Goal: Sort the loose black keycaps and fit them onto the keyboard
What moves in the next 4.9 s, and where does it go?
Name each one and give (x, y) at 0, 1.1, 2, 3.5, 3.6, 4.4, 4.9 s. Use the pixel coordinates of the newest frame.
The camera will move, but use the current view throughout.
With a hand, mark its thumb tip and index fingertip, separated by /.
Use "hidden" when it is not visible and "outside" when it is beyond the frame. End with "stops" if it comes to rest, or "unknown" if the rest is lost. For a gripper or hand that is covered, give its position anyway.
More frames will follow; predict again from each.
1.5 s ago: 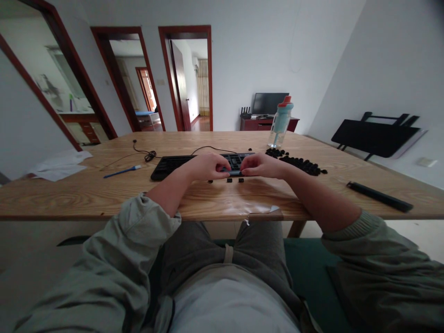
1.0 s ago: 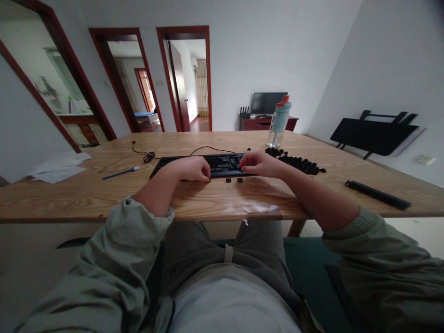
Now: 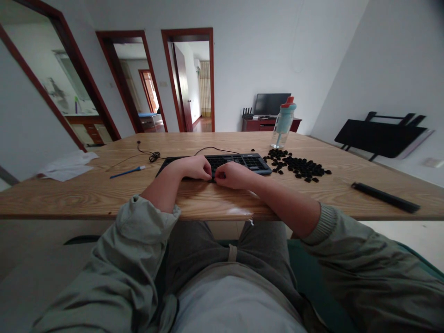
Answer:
black keycap: hidden hidden (263, 150) hidden hidden (216, 178) (215, 180)
left hand: (207, 180)/(209, 180) (213, 162)/(212, 164) (215, 161)/(215, 161) (223, 177)/(224, 178) (223, 179)/(224, 180) (215, 180)/(215, 181) (214, 175)/(213, 176)
right hand: (218, 180)/(216, 182) (266, 146)/(263, 146) (264, 152)/(261, 152) (249, 162)/(246, 162) (249, 163)/(247, 163) (253, 157)/(254, 161) (271, 146)/(270, 148)

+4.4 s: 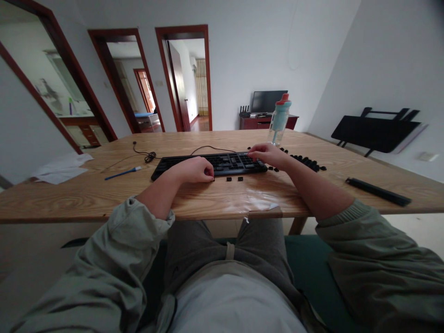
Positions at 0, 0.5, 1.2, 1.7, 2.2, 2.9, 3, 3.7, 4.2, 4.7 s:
black keycap: hidden hidden hidden hidden hidden (267, 140) (267, 141) (274, 135) (279, 131) (182, 145)
left hand: (211, 179)/(212, 181) (210, 174)/(209, 175) (211, 177)/(212, 179) (212, 167)/(211, 170) (195, 151)/(194, 155) (196, 152)/(195, 156) (196, 152)/(195, 157) (197, 154)/(195, 158) (194, 145)/(194, 145) (182, 147)/(180, 142)
right hand: (249, 155)/(251, 159) (267, 143)/(266, 146) (278, 143)/(276, 145) (295, 143)/(293, 144) unknown

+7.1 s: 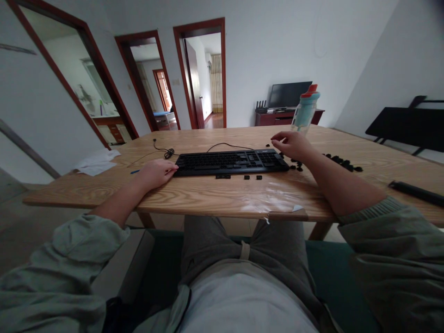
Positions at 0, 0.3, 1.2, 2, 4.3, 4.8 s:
long black prying tool: (426, 196) (426, 196) (426, 196) (426, 196) (377, 171) (256, 155)
left hand: (176, 171)/(179, 171) (171, 176)/(180, 170) (171, 175)/(178, 171) (177, 170)/(174, 169) (170, 178)/(171, 171) (191, 165)/(186, 149)
right hand: (272, 143)/(271, 143) (273, 143)/(272, 144) (281, 138)/(280, 142) (295, 134)/(293, 137) (338, 162)/(342, 162) unknown

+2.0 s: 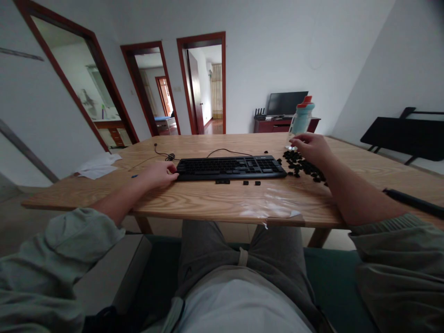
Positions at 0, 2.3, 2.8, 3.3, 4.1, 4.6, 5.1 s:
long black prying tool: (420, 204) (370, 179) (267, 163) (172, 149) (188, 154) stops
left hand: (177, 174)/(175, 173) (171, 181)/(172, 175) (192, 170)/(187, 154) (176, 165)/(174, 164) (176, 173)/(176, 171) (176, 176)/(179, 176) (174, 174)/(178, 171)
right hand: (292, 141)/(291, 144) (333, 168)/(336, 168) unknown

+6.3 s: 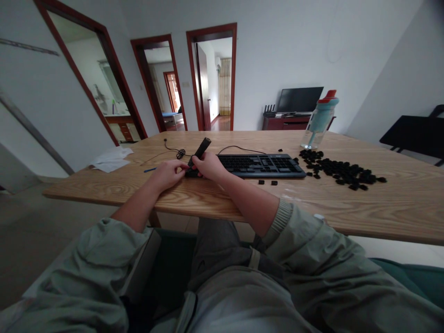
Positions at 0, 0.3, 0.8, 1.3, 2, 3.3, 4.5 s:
long black prying tool: (199, 153) (199, 152) (195, 160) (201, 156) (196, 152) (180, 147) (167, 145)
left hand: (185, 171)/(189, 169) (185, 170)/(190, 168) (185, 173)/(188, 175) (188, 170)/(187, 166) (194, 162)/(193, 154) (186, 154)/(185, 151) (174, 150)/(170, 147)
right hand: (192, 159)/(193, 165) (192, 157)/(194, 164) (189, 168)/(195, 171) (193, 166)/(194, 165) (192, 162)/(190, 162) (189, 171)/(187, 171) (189, 172)/(187, 171)

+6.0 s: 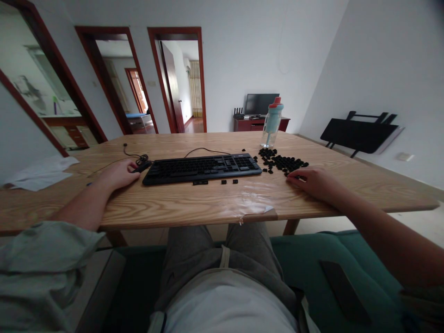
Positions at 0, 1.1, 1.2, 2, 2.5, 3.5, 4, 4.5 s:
black keycap: hidden hidden (267, 163) (224, 160) (223, 164) (220, 175) (220, 182) (221, 184)
left hand: (140, 175)/(137, 170) (161, 151)/(162, 148) (162, 150)/(164, 147) (222, 169)/(225, 159) (220, 169)/(225, 161) (218, 178)/(216, 177) (217, 183)/(216, 184) (219, 184)/(218, 183)

